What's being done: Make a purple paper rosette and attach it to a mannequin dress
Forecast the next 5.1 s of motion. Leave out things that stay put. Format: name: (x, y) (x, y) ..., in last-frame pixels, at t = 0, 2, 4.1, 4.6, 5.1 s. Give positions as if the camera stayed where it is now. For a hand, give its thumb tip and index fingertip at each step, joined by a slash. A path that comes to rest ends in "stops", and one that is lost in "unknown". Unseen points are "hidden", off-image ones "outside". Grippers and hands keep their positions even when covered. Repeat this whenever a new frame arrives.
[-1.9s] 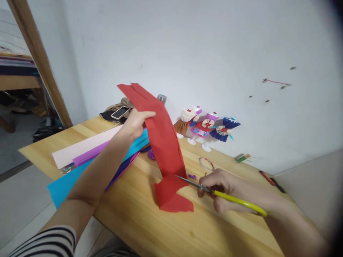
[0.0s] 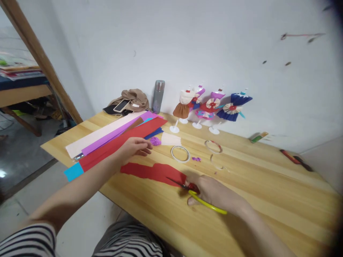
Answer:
small pale pink paper piece: (171, 140) (182, 137) (160, 116) (148, 124) hidden
stack of colored crepe papers: (113, 141) (113, 141) (112, 138) (125, 134) (120, 135)
left hand: (147, 145)/(150, 146) (169, 137)/(171, 139) (150, 134)/(148, 130) (137, 122)/(136, 122) unknown

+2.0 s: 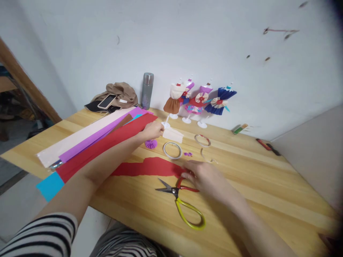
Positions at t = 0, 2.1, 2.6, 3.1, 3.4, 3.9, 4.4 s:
long folded red crepe paper: (106, 143) (108, 138) (110, 138) (112, 138) stops
small pale pink paper piece: (173, 133) (150, 113) (138, 121) hidden hidden hidden hidden
stack of colored crepe papers: (99, 139) (97, 139) (112, 133) (107, 135) (104, 136) stops
left hand: (161, 134)/(163, 135) (140, 132)/(138, 128) (125, 119)/(124, 119) unknown
right hand: (183, 173)/(178, 172) (155, 110)/(154, 111) (140, 125)/(141, 123) unknown

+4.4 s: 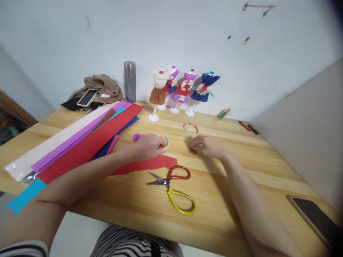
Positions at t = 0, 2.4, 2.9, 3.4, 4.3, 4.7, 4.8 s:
short red crepe paper strip: (144, 164) (143, 165) (147, 157) (174, 157) (171, 137) stops
left hand: (162, 150)/(159, 155) (153, 158)/(151, 159) (154, 153)/(153, 152) (172, 155)/(184, 143) (156, 142)/(154, 142) (170, 138)/(171, 138) (169, 138)/(172, 137)

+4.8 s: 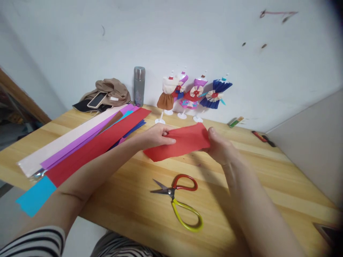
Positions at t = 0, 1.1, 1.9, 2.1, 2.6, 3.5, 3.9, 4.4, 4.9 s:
short red crepe paper strip: (178, 141) (174, 128) (174, 136) (177, 135) (181, 123) (179, 129) (179, 130) (176, 133) (178, 133)
left hand: (177, 145)/(179, 144) (176, 121)/(181, 123) (179, 141)/(178, 132) (175, 134)/(175, 128) (169, 122)/(164, 110) (176, 127)/(169, 131) (174, 125)/(163, 126) (182, 135)/(178, 136) (180, 133)/(180, 133)

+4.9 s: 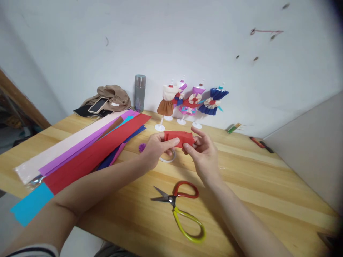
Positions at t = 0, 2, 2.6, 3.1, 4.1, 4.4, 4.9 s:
short red crepe paper strip: (178, 139) (190, 157) (176, 161) (179, 162) (182, 159) (181, 162) (180, 163)
left hand: (180, 140)/(180, 140) (184, 147)/(185, 152) (177, 135)/(174, 142) (187, 154)/(189, 155) (188, 146)/(189, 140) (184, 143)/(190, 140) (186, 146)/(179, 151)

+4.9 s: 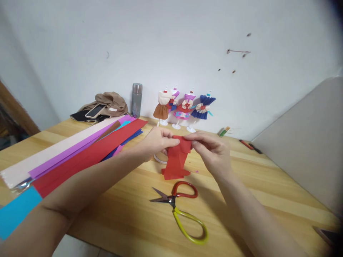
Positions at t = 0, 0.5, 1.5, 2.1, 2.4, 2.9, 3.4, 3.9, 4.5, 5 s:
short red crepe paper strip: (177, 156) (178, 156) (176, 158) (177, 157) (177, 156) (178, 155) (176, 153) (175, 156) (170, 162) (173, 159)
left hand: (182, 141)/(176, 146) (181, 138)/(178, 146) (180, 137)/(176, 145) (181, 139)/(177, 142) (185, 144)/(183, 144) (182, 141)/(180, 143) (178, 138)/(176, 143) (177, 132)/(174, 138) (184, 144)/(187, 137) (186, 142)/(187, 137)
right hand: (189, 140)/(187, 137) (180, 140)/(186, 147) (181, 140)/(183, 148) (180, 140)/(185, 145) (183, 138)/(186, 144) (182, 140)/(187, 145) (184, 140)/(189, 129) (181, 141)/(183, 138) (180, 142)/(185, 139) (184, 141)/(184, 137)

